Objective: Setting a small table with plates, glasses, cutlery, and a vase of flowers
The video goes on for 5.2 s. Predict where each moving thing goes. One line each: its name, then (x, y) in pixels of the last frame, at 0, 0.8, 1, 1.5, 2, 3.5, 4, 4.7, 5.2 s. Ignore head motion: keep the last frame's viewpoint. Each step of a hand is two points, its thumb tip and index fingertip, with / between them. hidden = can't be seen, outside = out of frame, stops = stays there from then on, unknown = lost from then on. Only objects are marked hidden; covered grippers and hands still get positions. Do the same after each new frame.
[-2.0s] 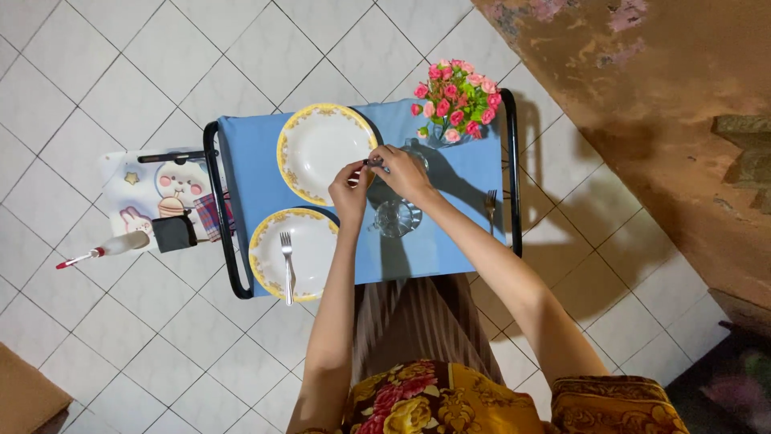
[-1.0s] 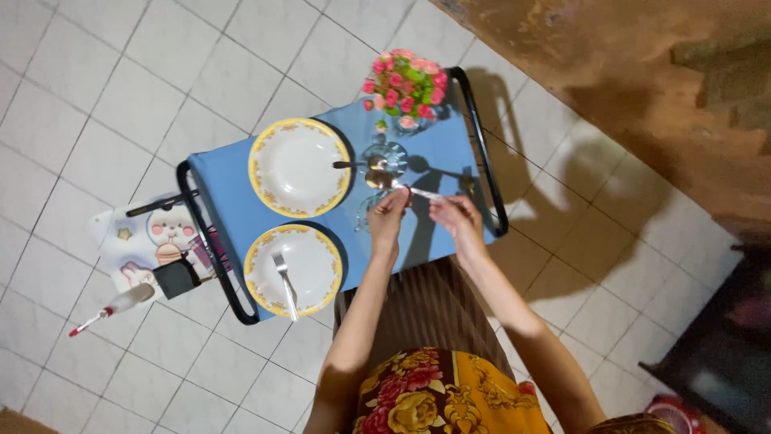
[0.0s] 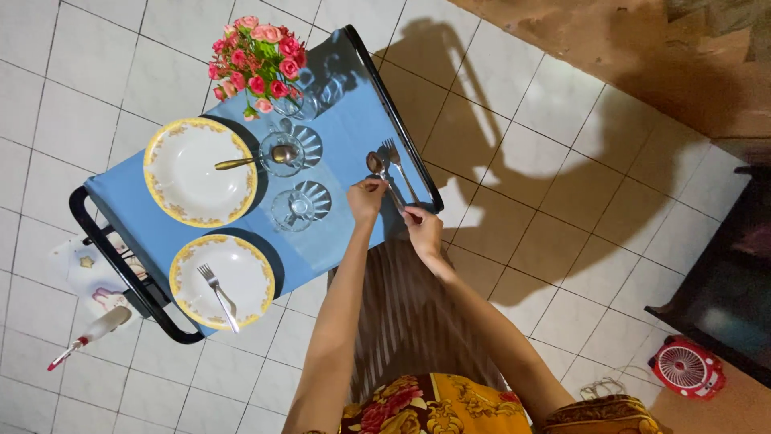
metal spoon: (388, 182) (387, 176) (386, 176) (387, 176) (389, 169) (400, 165) stops
clear glass mug: (294, 209) (294, 209) (294, 209) (294, 209) (294, 209) (294, 209) (291, 205) (149, 227) (159, 220)
left hand: (386, 181)/(382, 184) (390, 190)/(387, 175) (391, 191)/(390, 175) (392, 191)/(390, 174) (398, 192)/(390, 171) (268, 224)/(263, 213) (254, 230)/(258, 228) (129, 264)/(140, 259) (139, 253)/(149, 249)
right hand: (403, 212)/(405, 207) (399, 213)/(403, 201) (401, 211)/(403, 198) (403, 210)/(402, 199) (424, 207)/(421, 195) (336, 198)/(323, 180) (316, 209)/(305, 190) (141, 215)/(126, 213) (135, 216)/(128, 209)

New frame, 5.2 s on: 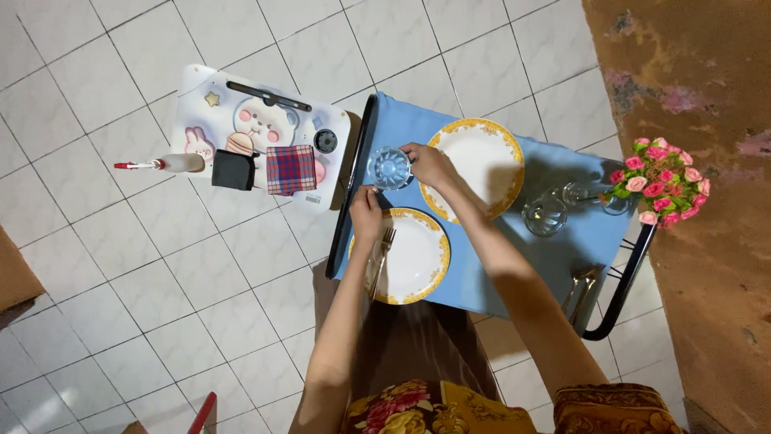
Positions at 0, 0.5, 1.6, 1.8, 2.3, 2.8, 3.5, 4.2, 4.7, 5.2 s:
white plate with yellow rim: (401, 256) (401, 256) (444, 280) (473, 290) (524, 290) (532, 291) stops
left hand: (369, 189)/(374, 191) (370, 205)/(365, 195) (407, 276)/(400, 262) (439, 282)/(434, 268) (489, 269)/(489, 258) (501, 272)/(499, 266) (488, 278)/(486, 266) (482, 282)/(485, 275) (475, 276)/(472, 266) (393, 243)/(387, 234)
right hand: (408, 167)/(401, 152) (429, 174)/(422, 158) (487, 290)/(486, 282) (513, 303)/(512, 294) (559, 314)/(557, 304) (559, 311)/(557, 301) (564, 312)/(565, 301) (569, 311)/(568, 301) (575, 318)/(580, 309) (490, 264)/(487, 256)

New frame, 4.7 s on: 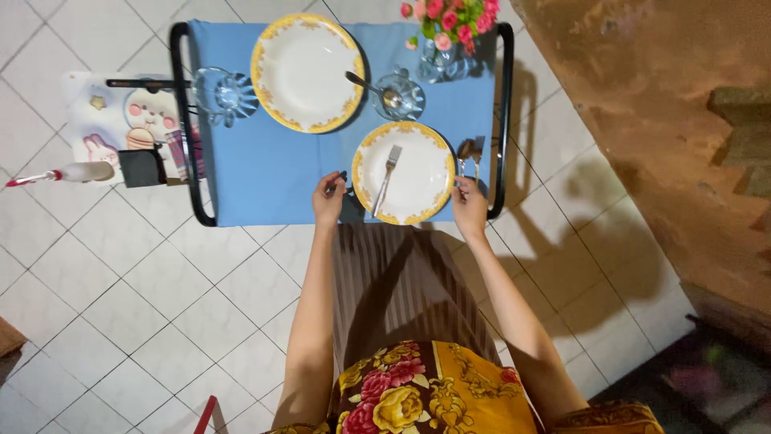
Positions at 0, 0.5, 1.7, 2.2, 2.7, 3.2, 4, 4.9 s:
clear glass mug: (219, 92) (219, 92) (211, 95) (233, 114) (403, 114) (445, 102) (441, 99) (413, 91)
left hand: (342, 180)/(339, 171) (216, 156)/(213, 151) (194, 118)/(182, 96) (210, 138)/(208, 117) (367, 126)/(373, 109) (416, 123)/(420, 105) (415, 130)/(412, 107) (335, 167)/(332, 167)
right hand: (450, 188)/(455, 178) (317, 145)/(313, 139) (223, 119)/(226, 121) (254, 137)/(255, 138) (414, 142)/(411, 144) (458, 126)/(455, 131) (456, 118)/(455, 119) (401, 150)/(399, 145)

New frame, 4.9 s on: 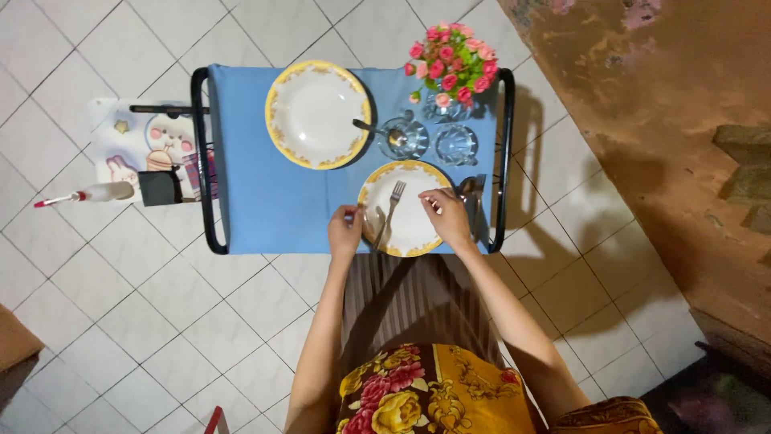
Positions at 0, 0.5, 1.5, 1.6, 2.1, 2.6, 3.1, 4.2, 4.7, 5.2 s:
metal fork: (389, 215) (372, 214) (299, 206) (281, 192) (206, 121) (223, 123) (221, 125) (209, 111) stops
left hand: (360, 209)/(357, 208) (365, 241)/(350, 243) (272, 211)/(268, 210) (250, 193)/(248, 191) (184, 87)/(183, 82) (209, 88)/(203, 80) (217, 92)/(212, 85) (203, 78)/(190, 68) (325, 126)/(318, 112) (365, 121)/(360, 118)
right hand: (424, 199)/(422, 193) (374, 206)/(367, 205) (317, 205)/(319, 202) (296, 199)/(298, 194) (210, 136)/(216, 133) (225, 132)/(233, 132) (223, 133)/(231, 134) (230, 122)/(235, 123) (376, 124)/(376, 122) (380, 125)/(377, 118)

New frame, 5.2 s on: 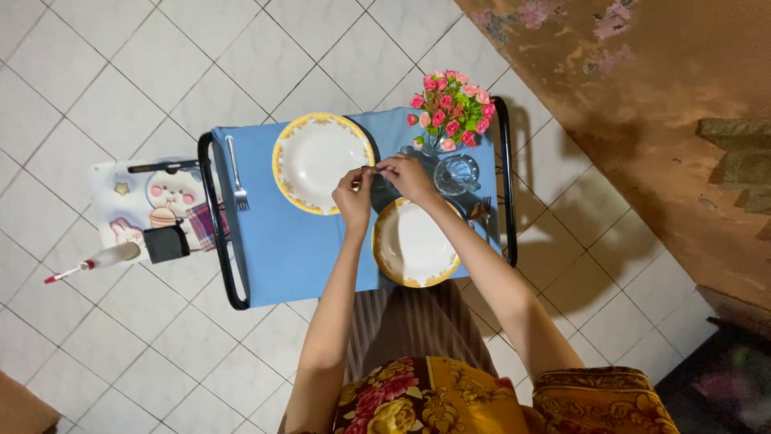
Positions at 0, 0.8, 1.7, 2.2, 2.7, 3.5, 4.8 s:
metal spoon: (383, 170) (276, 176) (255, 178) (262, 183) (260, 192) stops
white plate with yellow rim: (323, 163) (323, 163) (323, 163) (323, 163) (323, 163) (340, 182) (340, 194)
left hand: (368, 171)/(364, 168) (252, 156)/(242, 140) (232, 149)/(229, 136) (237, 151)/(235, 138) (233, 152)/(229, 142) (305, 220)/(297, 210) (307, 237)/(299, 230)
right hand: (383, 171)/(379, 164) (273, 172)/(276, 167) (242, 164)/(247, 166) (250, 164)/(251, 167) (256, 171)/(255, 170) (373, 212)/(385, 197) (373, 220)/(383, 205)

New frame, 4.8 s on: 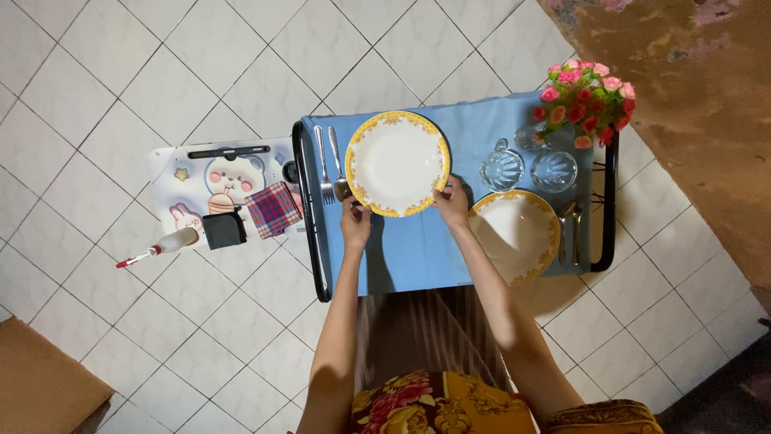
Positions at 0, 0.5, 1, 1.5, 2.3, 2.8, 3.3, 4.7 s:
clear glass mug: (502, 169) (502, 169) (502, 169) (482, 177) (388, 213) (304, 240) (302, 234) (384, 249)
white plate with yellow rim: (398, 163) (367, 161) stops
left hand: (368, 206)/(360, 198) (390, 170)/(390, 170) (475, 133)/(483, 144) (468, 137)/(479, 148) (332, 210)/(360, 188) (263, 247)/(289, 222) (273, 226)/(297, 207) (423, 172)/(423, 161)
right hand: (433, 189)/(442, 175) (495, 197)/(496, 187) (499, 199)/(500, 183) (489, 199)/(493, 177) (416, 207)/(410, 186) (344, 225)/(336, 211) (348, 231)/(342, 212) (542, 162)/(545, 150)

